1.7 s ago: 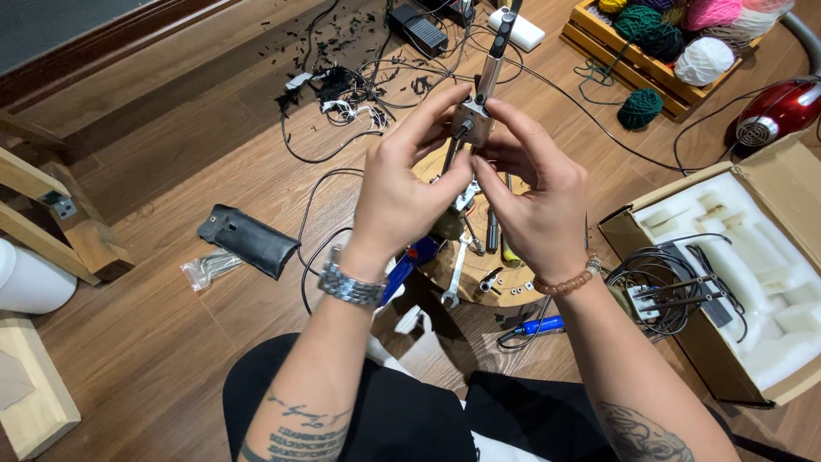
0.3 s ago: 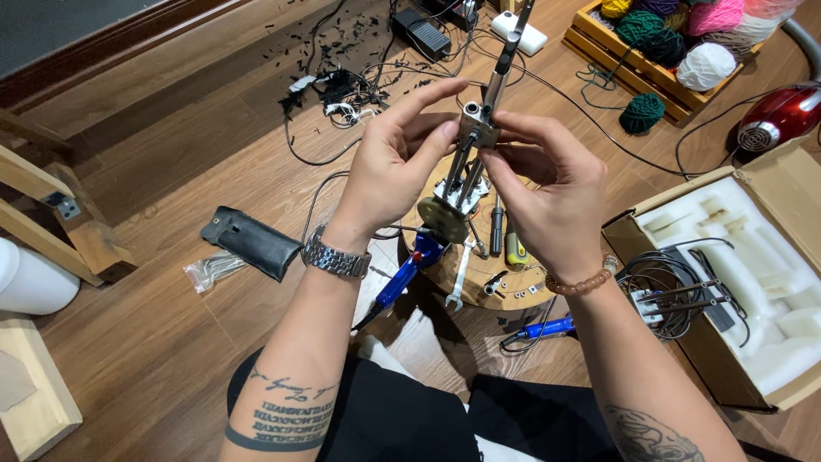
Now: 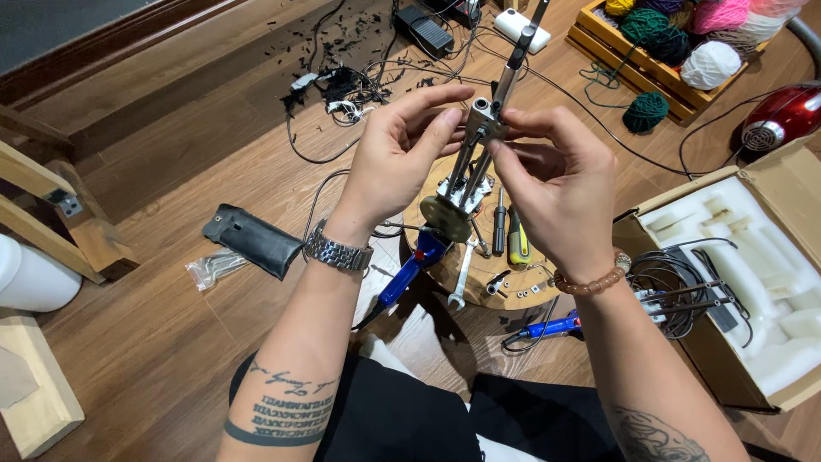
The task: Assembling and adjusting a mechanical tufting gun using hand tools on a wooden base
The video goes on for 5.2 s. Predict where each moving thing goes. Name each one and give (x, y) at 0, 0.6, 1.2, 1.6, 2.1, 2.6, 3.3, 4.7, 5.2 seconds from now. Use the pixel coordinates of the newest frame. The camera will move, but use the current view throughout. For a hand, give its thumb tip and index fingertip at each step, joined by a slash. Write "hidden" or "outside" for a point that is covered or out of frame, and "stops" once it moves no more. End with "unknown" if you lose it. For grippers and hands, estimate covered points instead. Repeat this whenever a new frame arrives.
blue-handled tufting gun with metal slider head: (449, 213) (446, 212) (447, 211) (446, 210) (444, 210) (442, 214) (436, 218) (351, 274) (364, 280)
left hand: (459, 117)/(474, 93) (483, 101)/(482, 127) (480, 101)/(479, 122) (476, 100)/(486, 111) (479, 101)/(486, 111) (439, 142)/(441, 160) (416, 276)/(398, 285) (336, 315)/(334, 312) (346, 316)/(339, 302)
right hand: (488, 146)/(500, 124) (490, 144)/(506, 142) (486, 141)/(510, 141) (484, 141)/(504, 131) (485, 140)/(505, 136) (481, 140)/(512, 138) (461, 148)/(480, 141) (333, 246)/(347, 246) (360, 255)/(369, 250)

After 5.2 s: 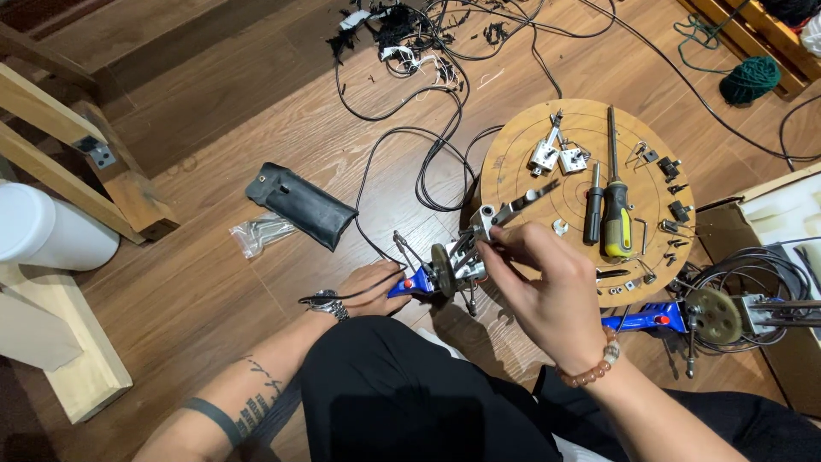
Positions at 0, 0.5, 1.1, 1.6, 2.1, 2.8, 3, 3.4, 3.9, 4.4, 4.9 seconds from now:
blue-handled tufting gun with metal slider head: (449, 267) (446, 271) (467, 286) (490, 288) (489, 282) (479, 278) (477, 278) (478, 280) (479, 280) stops
left hand: (409, 297)/(400, 282) (405, 307)/(402, 283) (387, 315)/(391, 269) (506, 280)/(507, 235) (496, 280)/(487, 230) (463, 267)/(476, 228) (464, 266)/(476, 230) (468, 258)/(479, 241) (463, 265)/(479, 242) (489, 286)/(467, 253) (467, 264)/(462, 241)
right hand: (482, 251)/(496, 247) (471, 271)/(488, 267) (487, 286)/(496, 282) (536, 282)/(528, 262) (516, 272)/(500, 227) (512, 267)/(487, 228) (513, 265)/(482, 228) (503, 276)/(479, 230) (499, 278)/(484, 238) stops

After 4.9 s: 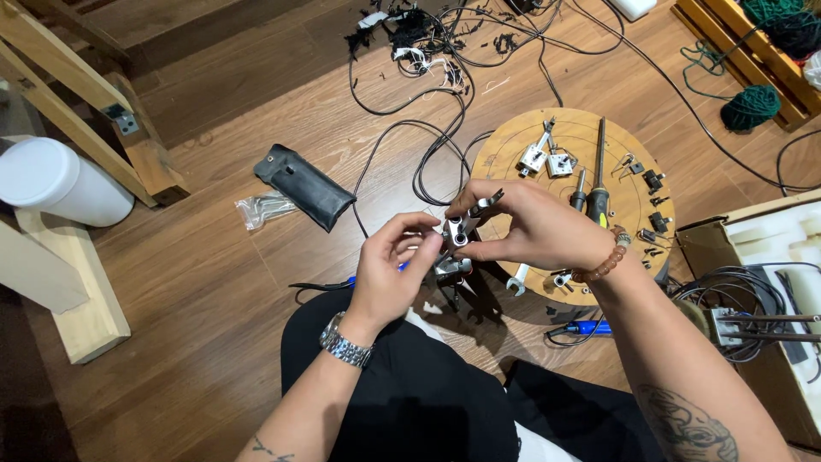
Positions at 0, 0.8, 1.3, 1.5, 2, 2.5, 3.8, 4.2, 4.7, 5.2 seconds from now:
blue-handled tufting gun with metal slider head: (448, 257) (447, 253) (432, 260) (432, 264) (425, 258) (426, 266) stops
left hand: (437, 238)/(435, 218) (441, 244)/(439, 219) (396, 217)/(396, 215) (384, 215)/(373, 221) (419, 217)/(418, 204) (413, 266)/(419, 246) stops
right hand: (458, 250)/(454, 217) (450, 256)/(431, 217) (456, 274)/(445, 235) (449, 275)/(436, 230) (446, 267)/(433, 226) (445, 270)/(434, 230) (447, 271)/(435, 235) (448, 273)/(436, 236) (447, 273)/(437, 241) (445, 274)/(441, 242)

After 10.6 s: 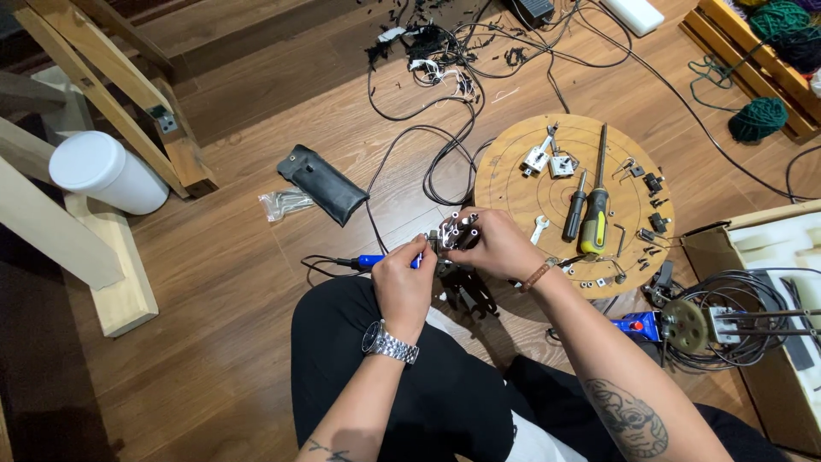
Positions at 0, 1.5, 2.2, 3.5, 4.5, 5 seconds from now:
blue-handled tufting gun with metal slider head: (439, 249) (436, 243) (436, 245) (429, 247) (411, 217) (406, 221)
left hand: (425, 246)/(428, 239) (424, 243)/(420, 227) (424, 246)/(419, 224) (421, 249)/(423, 222) (407, 225)/(410, 214) (399, 223)/(404, 214)
right hand: (448, 257)/(450, 233) (441, 250)/(443, 219) (440, 250)/(443, 221) (434, 251)/(436, 222) (426, 209)/(393, 178) (413, 235)/(410, 217)

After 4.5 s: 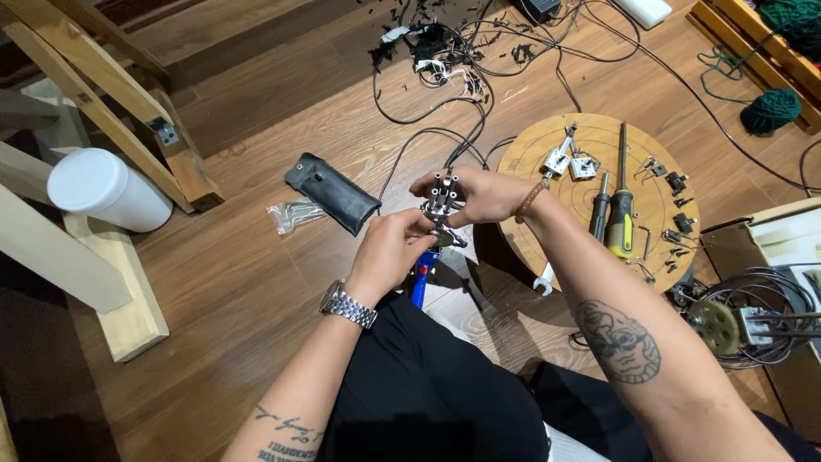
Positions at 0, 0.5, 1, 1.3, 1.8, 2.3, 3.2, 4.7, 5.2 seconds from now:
right hand: (451, 222)/(415, 190) (440, 250)/(435, 231) (432, 243)/(430, 234) (429, 243)/(432, 231) (428, 242)/(435, 237) (418, 248)/(429, 243) (426, 251)/(426, 241) (432, 246)/(429, 238) (433, 245)/(430, 236)

